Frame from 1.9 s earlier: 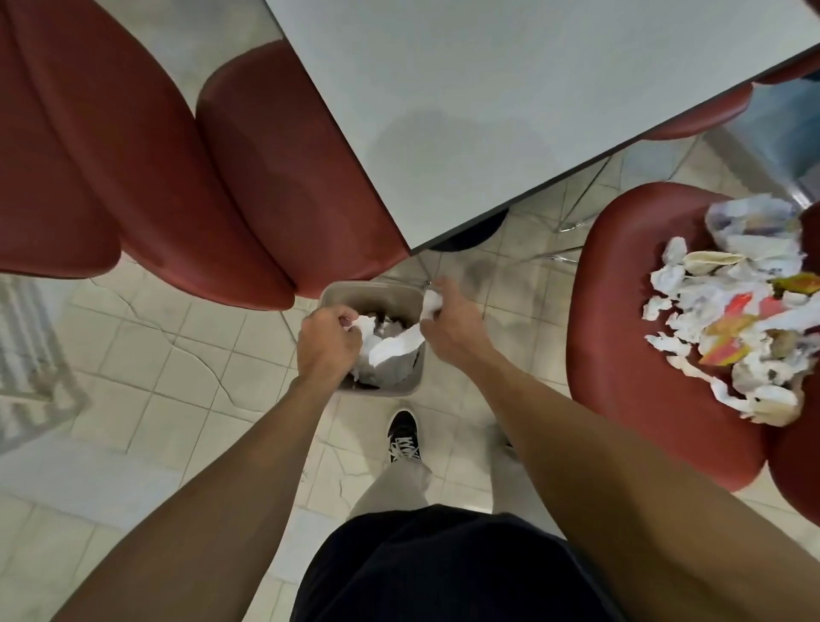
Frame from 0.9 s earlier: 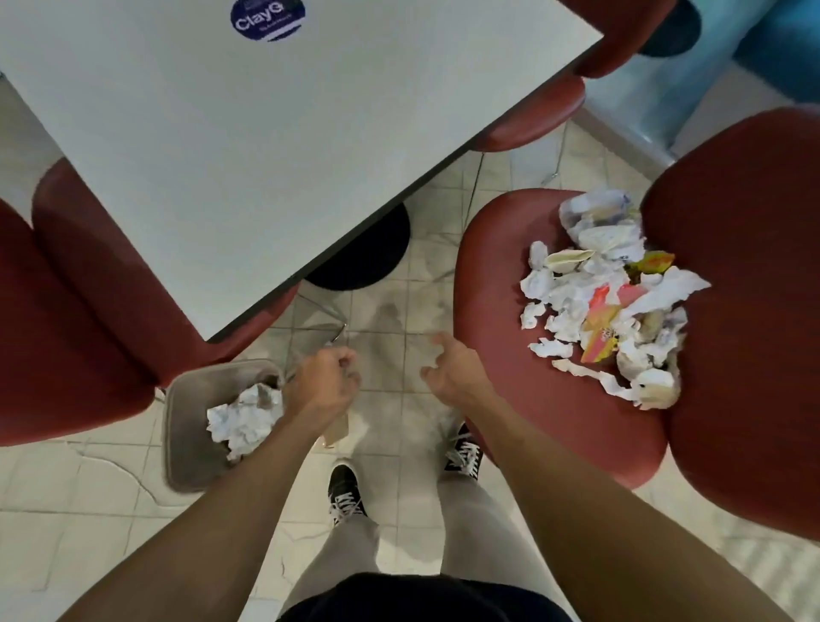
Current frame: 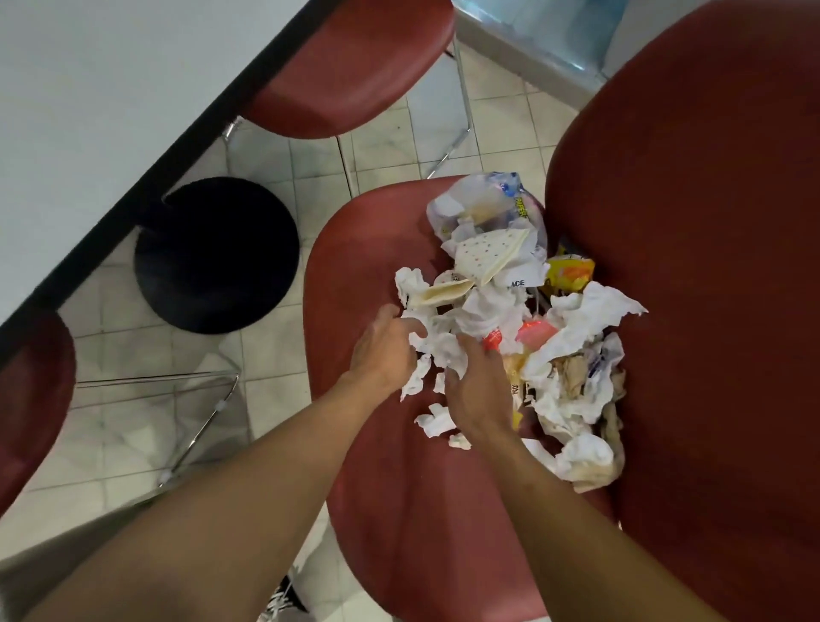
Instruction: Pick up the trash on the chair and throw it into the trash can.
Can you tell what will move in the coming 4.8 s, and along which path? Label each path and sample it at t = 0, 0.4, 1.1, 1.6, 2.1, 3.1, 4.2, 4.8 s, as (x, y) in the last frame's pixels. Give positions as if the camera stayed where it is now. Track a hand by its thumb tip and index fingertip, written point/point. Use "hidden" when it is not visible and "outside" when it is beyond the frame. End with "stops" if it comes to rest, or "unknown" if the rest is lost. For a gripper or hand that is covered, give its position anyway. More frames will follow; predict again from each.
crumpled white tissue: (420, 322) (420, 331) (297, 434) outside outside hidden hidden hidden
curled white tissue: (447, 350) (449, 359) (373, 414) (111, 594) outside hidden hidden hidden
small white tissue wad: (410, 285) (410, 285) (410, 285) (410, 285) (410, 285) (410, 285) (415, 290) (391, 341)
left hand: (404, 348)/(422, 331) (389, 346)/(413, 335) (246, 474)/(278, 442) outside outside outside/(73, 574) (400, 313)/(422, 264) (384, 349)/(391, 322)
right hand: (454, 368)/(457, 330) (461, 362)/(452, 346) (376, 461)/(374, 440) outside outside (179, 603)/(211, 520) (455, 372)/(457, 336) (460, 380)/(455, 363)

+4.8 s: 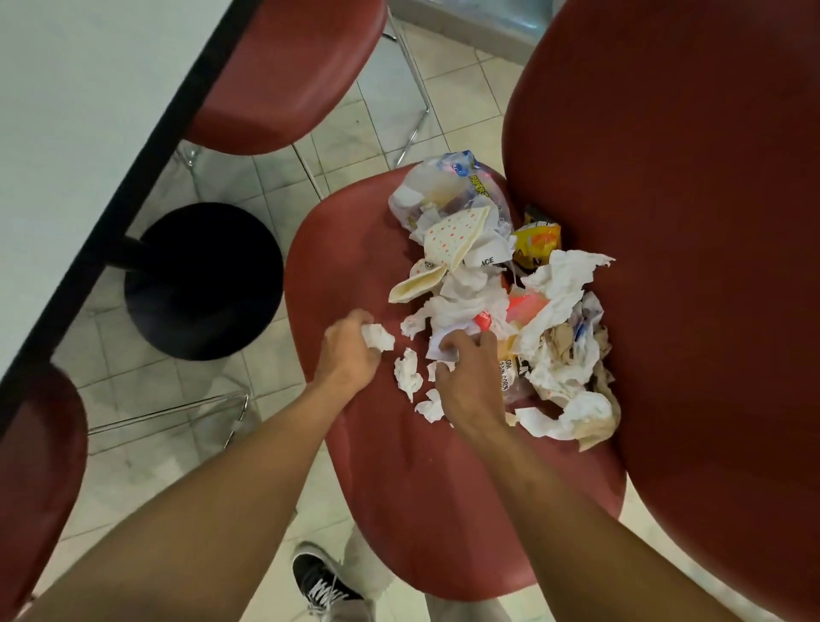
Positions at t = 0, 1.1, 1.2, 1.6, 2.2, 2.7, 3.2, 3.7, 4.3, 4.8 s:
small white tissue wad: (378, 337) outside outside outside hidden hidden hidden hidden hidden hidden
bluish-white paper wad: (443, 346) outside outside outside hidden hidden hidden hidden hidden hidden
small crumpled white tissue: (407, 373) (407, 373) (407, 373) (407, 373) (407, 373) (407, 373) (408, 373) (408, 372) (315, 438) outside
long crumpled white tissue: hidden hidden hidden hidden (459, 333) (459, 333) (459, 333) (448, 334) (369, 393) (212, 571)
left hand: (370, 348)/(373, 320) outside outside outside outside (295, 500)/(294, 467) (398, 381)/(412, 357) (398, 375)/(409, 358) (292, 468)/(284, 424) outside
right hand: (447, 365)/(438, 349) outside outside outside outside (366, 504)/(374, 460) (427, 369)/(424, 337) (451, 356)/(437, 336) (366, 453)/(347, 430) outside

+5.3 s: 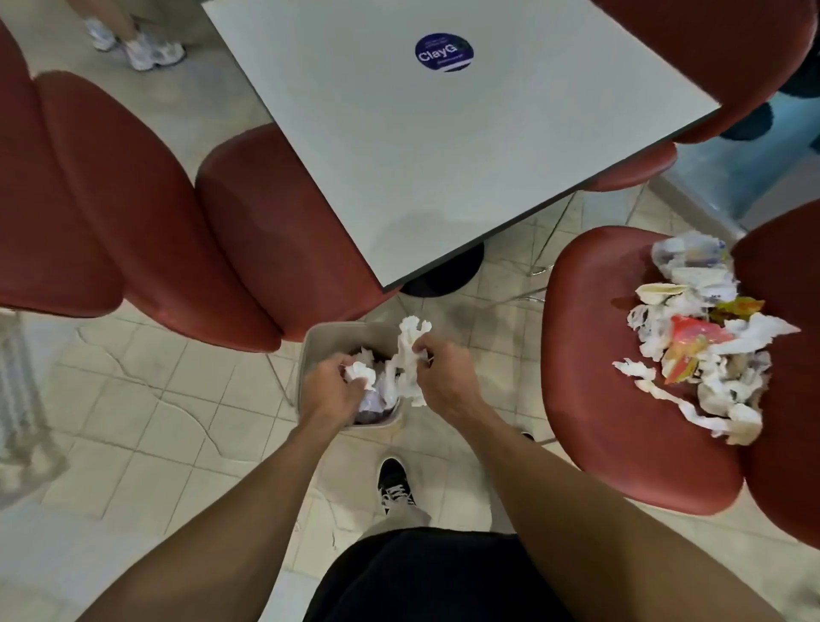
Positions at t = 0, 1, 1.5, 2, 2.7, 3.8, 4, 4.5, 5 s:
torn white tissue scrap: (634, 369) (634, 369) (634, 369) (653, 366) (637, 365) (382, 367) (344, 368) hidden hidden
stained twisted tissue strip: (656, 391) (656, 391) (656, 391) (659, 388) (645, 390) (450, 350) (394, 361) hidden hidden
left hand: (362, 379)/(357, 365) (415, 356)/(415, 343) (606, 337)/(606, 325) (644, 370)/(656, 364) (637, 365)/(643, 361) (392, 370)/(387, 371) (356, 376)/(347, 369) (386, 364)/(384, 357) (548, 347)/(554, 342)
right hand: (430, 361)/(414, 351) (483, 339)/(482, 327) (665, 362)/(658, 357) (678, 398)/(681, 385) (668, 399)/(658, 387) (468, 359)/(465, 358) (415, 372)/(411, 370) (459, 362)/(456, 352) (624, 397)/(616, 386)

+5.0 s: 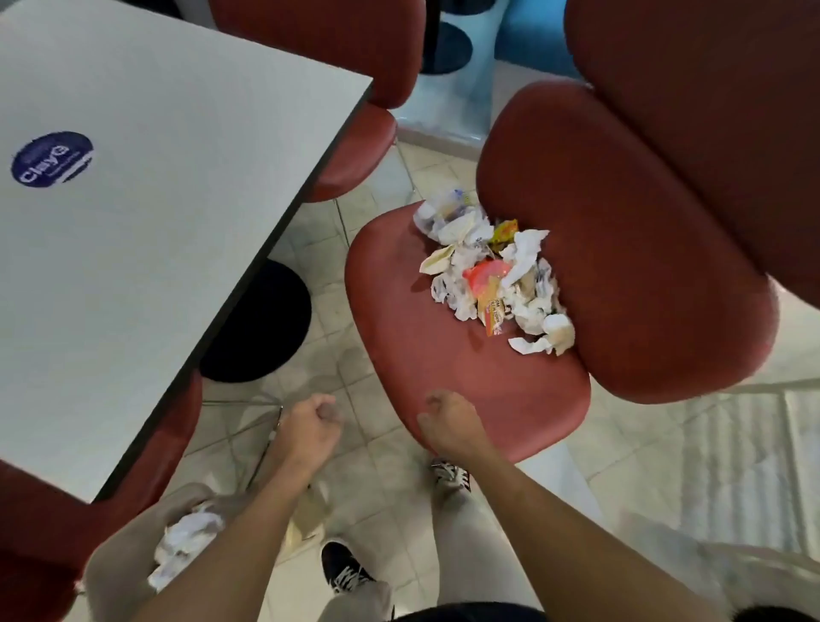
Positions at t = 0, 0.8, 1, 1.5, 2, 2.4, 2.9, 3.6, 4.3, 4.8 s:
pointed white tissue piece: (518, 269) (518, 269) (520, 270) (517, 269) (471, 298) (357, 393) (201, 559) (138, 588) hidden hidden
thin bent white tissue: (545, 282) (545, 282) (547, 280) (553, 268) (517, 270) (393, 350) (233, 478) (165, 592) hidden hidden
left hand: (339, 412)/(342, 402) (508, 272)/(512, 261) (521, 270)/(531, 263) (519, 267)/(523, 260) (463, 278)/(471, 268) (340, 384)/(347, 369) (177, 565)/(182, 547) outside/(138, 612) (327, 399)/(323, 380) (474, 301)/(472, 289)
right hand: (425, 419)/(420, 405) (545, 288)/(547, 274) (547, 291)/(544, 278) (558, 283)/(545, 278) (530, 283)/(516, 280) (416, 366)/(396, 368) (261, 480)/(244, 488) (177, 566)/(177, 559) (390, 374)/(389, 364) (527, 310)/(527, 298)

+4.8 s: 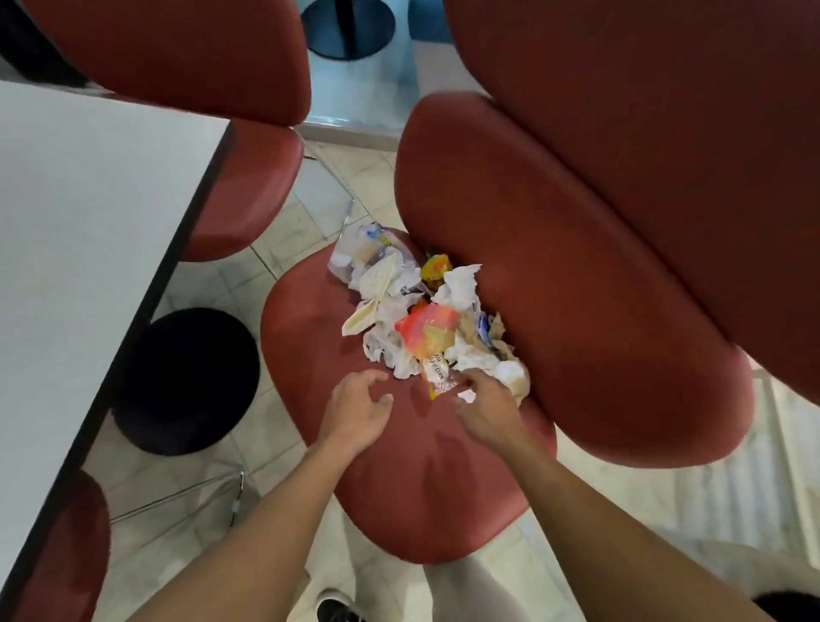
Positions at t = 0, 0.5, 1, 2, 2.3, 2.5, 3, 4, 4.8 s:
wide white tissue piece: (460, 286) (460, 286) (464, 293) (232, 541) outside outside outside hidden hidden
brown-stained white napkin: (511, 378) (507, 374) (508, 374) (297, 510) outside outside outside outside outside
left hand: (390, 397)/(388, 377) (452, 314)/(457, 296) (465, 308)/(461, 292) (208, 562)/(224, 549) outside outside outside (204, 594)/(198, 560) (482, 412)/(474, 385)
right hand: (453, 402)/(456, 376) (503, 383)/(514, 357) (511, 378)/(513, 349) (293, 547)/(270, 519) outside outside outside (284, 540)/(281, 502) (475, 373)/(480, 349)

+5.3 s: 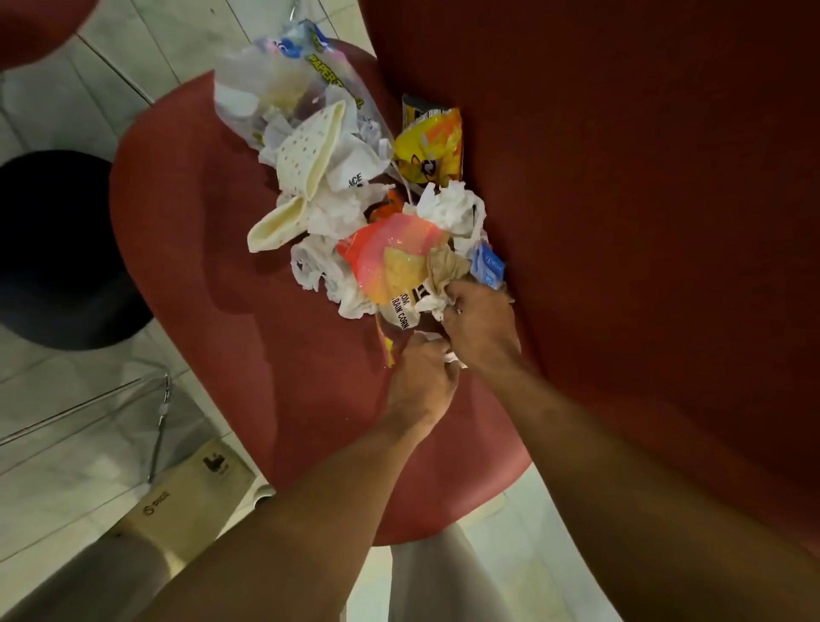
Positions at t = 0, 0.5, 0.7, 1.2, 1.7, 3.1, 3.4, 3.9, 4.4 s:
curved white tissue strip: (443, 349) (403, 398) (339, 467) outside outside outside hidden hidden hidden
crumpled off-white tissue: (436, 304) (441, 340) (414, 391) outside outside hidden hidden hidden hidden
left hand: (450, 360)/(454, 352) (388, 404)/(372, 419) (326, 471)/(317, 479) outside outside outside (75, 588)/(84, 555) (396, 306)/(401, 277) (439, 236)/(456, 225)
right hand: (453, 309)/(442, 302) (459, 355)/(444, 334) (425, 411)/(406, 391) outside outside outside (237, 563)/(229, 490) (457, 372)/(469, 319) (448, 346)/(453, 317)

